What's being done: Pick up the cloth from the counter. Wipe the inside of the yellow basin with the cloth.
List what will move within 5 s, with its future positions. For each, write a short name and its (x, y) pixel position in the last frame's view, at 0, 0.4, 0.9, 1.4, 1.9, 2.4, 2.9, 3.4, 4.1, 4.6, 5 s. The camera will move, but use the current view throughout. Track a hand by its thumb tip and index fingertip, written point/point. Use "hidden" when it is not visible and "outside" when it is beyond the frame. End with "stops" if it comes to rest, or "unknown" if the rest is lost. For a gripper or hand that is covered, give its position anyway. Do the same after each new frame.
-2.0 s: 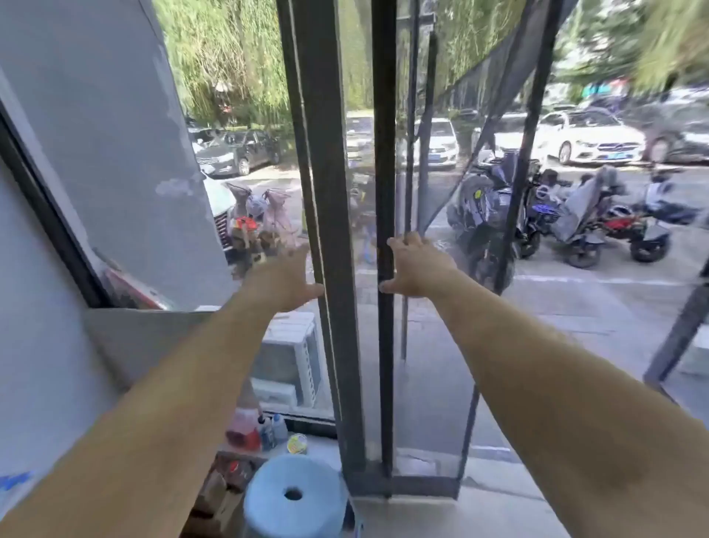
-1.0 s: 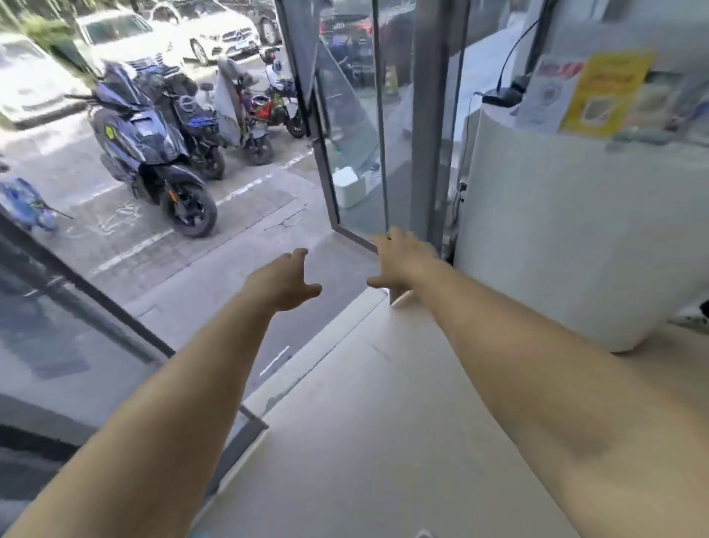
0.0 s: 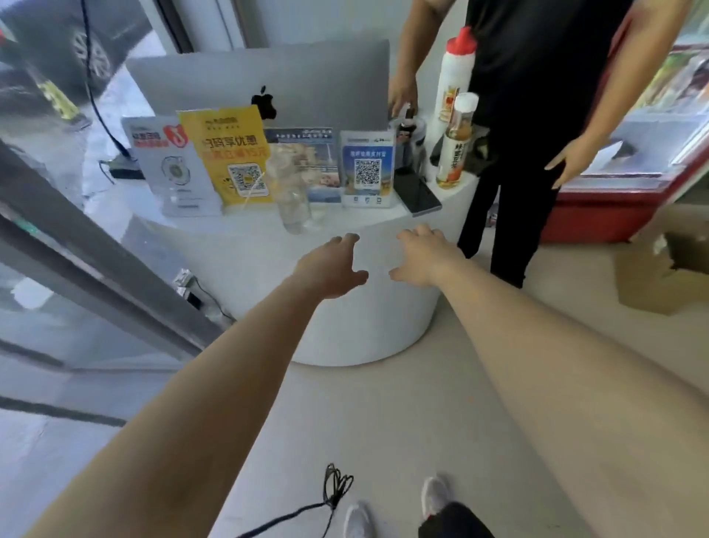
dark gray cloth: (477, 150) (477, 150) (471, 137) (512, 213) (439, 270) (351, 335) outside hidden hidden hidden hidden
left hand: (367, 273)/(354, 234) (479, 194)/(476, 184) (487, 189)/(480, 180) (515, 213)/(485, 208) (432, 264)/(410, 255) (339, 339)/(304, 341) outside unknown
right hand: (390, 273)/(402, 240) (486, 187)/(494, 166) (483, 159)/(471, 146) (523, 176)/(516, 182) (446, 272)/(435, 268) (365, 321)/(343, 311) outside unknown

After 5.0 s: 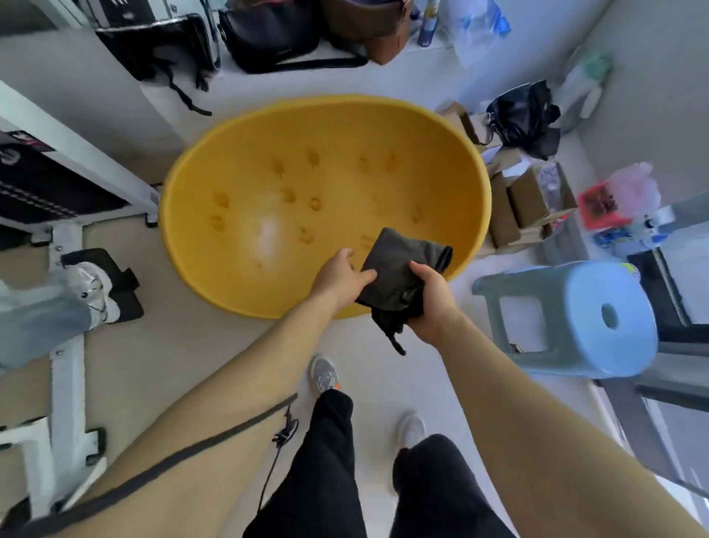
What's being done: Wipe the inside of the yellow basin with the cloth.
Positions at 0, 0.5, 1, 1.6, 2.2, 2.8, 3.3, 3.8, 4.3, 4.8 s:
dark gray cloth: (401, 277) (428, 179) (412, 214) (378, 208) (359, 267) (385, 273) (409, 271) (450, 172) (466, 188) (449, 229)
left hand: (378, 267)/(356, 249) (367, 231)/(364, 226) (381, 268)/(380, 270) (351, 269)/(352, 272) (333, 270)/(338, 270) (372, 267)/(373, 262) (413, 260)/(389, 261) (445, 165)/(433, 168) (458, 179)/(450, 177) (436, 215)/(433, 217)
right hand: (404, 266)/(395, 271) (429, 194)/(425, 171) (415, 224)/(407, 214) (379, 224)/(370, 204) (370, 280)/(355, 264) (388, 287)/(381, 280) (470, 231)/(488, 207) (481, 215)/(491, 207) (479, 212)/(489, 203) (442, 261)/(467, 243)

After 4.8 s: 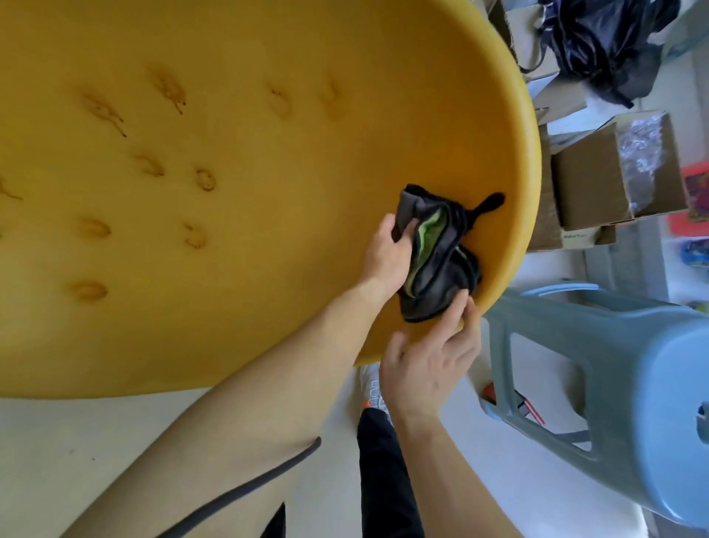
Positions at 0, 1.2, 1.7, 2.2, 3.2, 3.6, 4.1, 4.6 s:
dark gray cloth: (436, 253) (303, 194) (371, 155) (322, 187) (296, 245) (289, 141) (265, 120) (238, 163)
left hand: (413, 223)/(410, 223) (247, 256)/(246, 252) (285, 219)/(282, 214) (270, 208)/(268, 201) (233, 224)/(230, 220) (211, 222)/(212, 219) (213, 273)/(217, 279) (171, 283)/(176, 285)
right hand: (412, 333)/(467, 299) (301, 211)/(277, 190) (364, 181)/(341, 167) (323, 206)/(312, 203) (285, 272)/(270, 249) (276, 167)/(267, 142) (255, 139)/(251, 112) (235, 179)/(225, 159)

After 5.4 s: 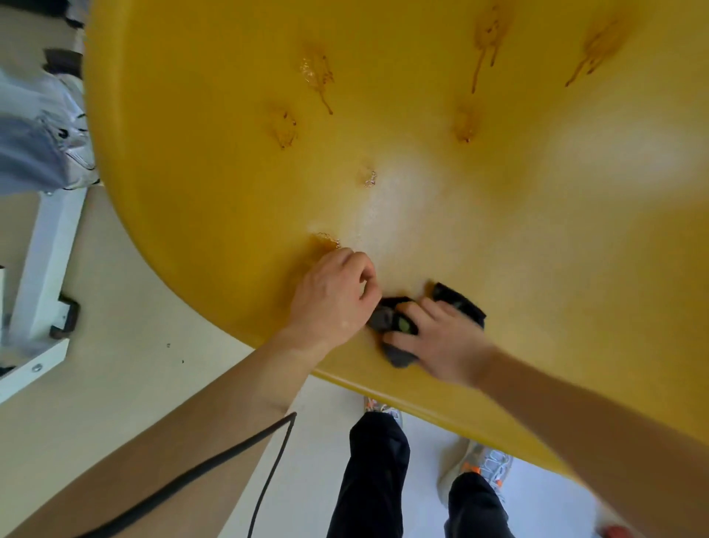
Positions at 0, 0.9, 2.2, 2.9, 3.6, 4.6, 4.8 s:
dark gray cloth: (421, 322) (389, 285) (385, 226) (291, 23) (243, 137) (326, 278) (305, 121)
left hand: (370, 279)/(366, 280) (389, 314)/(401, 286) (400, 269)/(408, 226) (306, 63)/(327, 27) (257, 170)/(265, 146) (339, 295)/(350, 280) (312, 149)/(328, 98)
right hand: (416, 350)/(392, 332) (422, 337)/(439, 304) (410, 345)/(432, 307) (351, 306)/(372, 264) (362, 319)/(384, 283) (423, 350)/(427, 322) (435, 314)/(441, 287)

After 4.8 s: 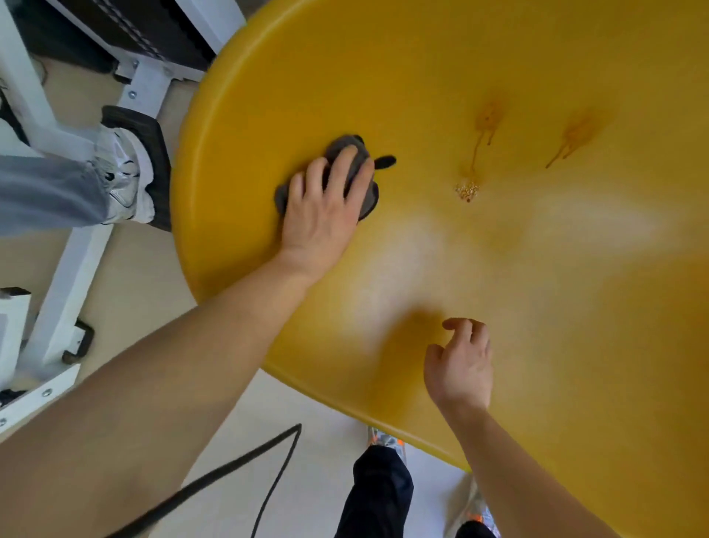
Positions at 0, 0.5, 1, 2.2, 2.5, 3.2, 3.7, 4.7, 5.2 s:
dark gray cloth: (335, 183) (396, 214) (471, 315) (578, 112) (514, 306) (506, 374) (510, 372) (549, 57) (576, 24)
left hand: (339, 205)/(354, 166) (410, 241)/(421, 213) (467, 339)/(488, 313) (571, 167)/(596, 121) (502, 334)/(529, 318) (495, 391)/(522, 370) (520, 363)/(510, 345) (472, 19)/outside outside
right hand: (443, 352)/(447, 327) (523, 339)/(532, 317) (523, 341)/(531, 318) (546, 304)/(563, 282) (556, 331)/(570, 313) (558, 361)/(560, 345) (550, 356)/(537, 352) (513, 73)/(576, 46) (573, 4)/(626, 3)

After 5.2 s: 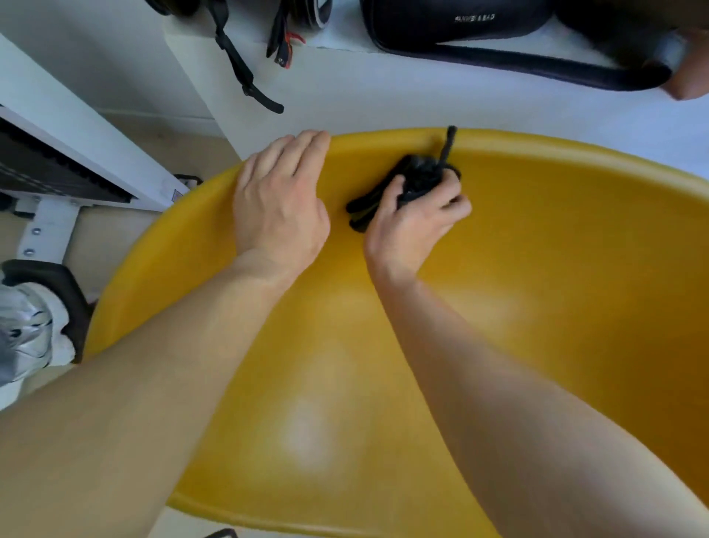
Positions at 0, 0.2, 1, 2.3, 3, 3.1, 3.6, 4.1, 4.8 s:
dark gray cloth: (405, 191) (282, 246) (195, 226) (420, 240) (522, 267) (539, 293) (647, 319) outside outside
left hand: (303, 193)/(318, 129) (210, 208)/(190, 160) (89, 301)/(104, 272) (338, 302)/(348, 275) (428, 332)/(430, 305) (436, 338)/(436, 312) (519, 389)/(513, 363) (689, 522)/(620, 483) outside
right hand: (398, 182)/(434, 175) (279, 238)/(302, 215) (184, 222)/(228, 200) (425, 231)/(415, 214) (527, 266)/(517, 244) (530, 314)/(531, 285) (660, 339)/(639, 304) outside/(656, 502) outside

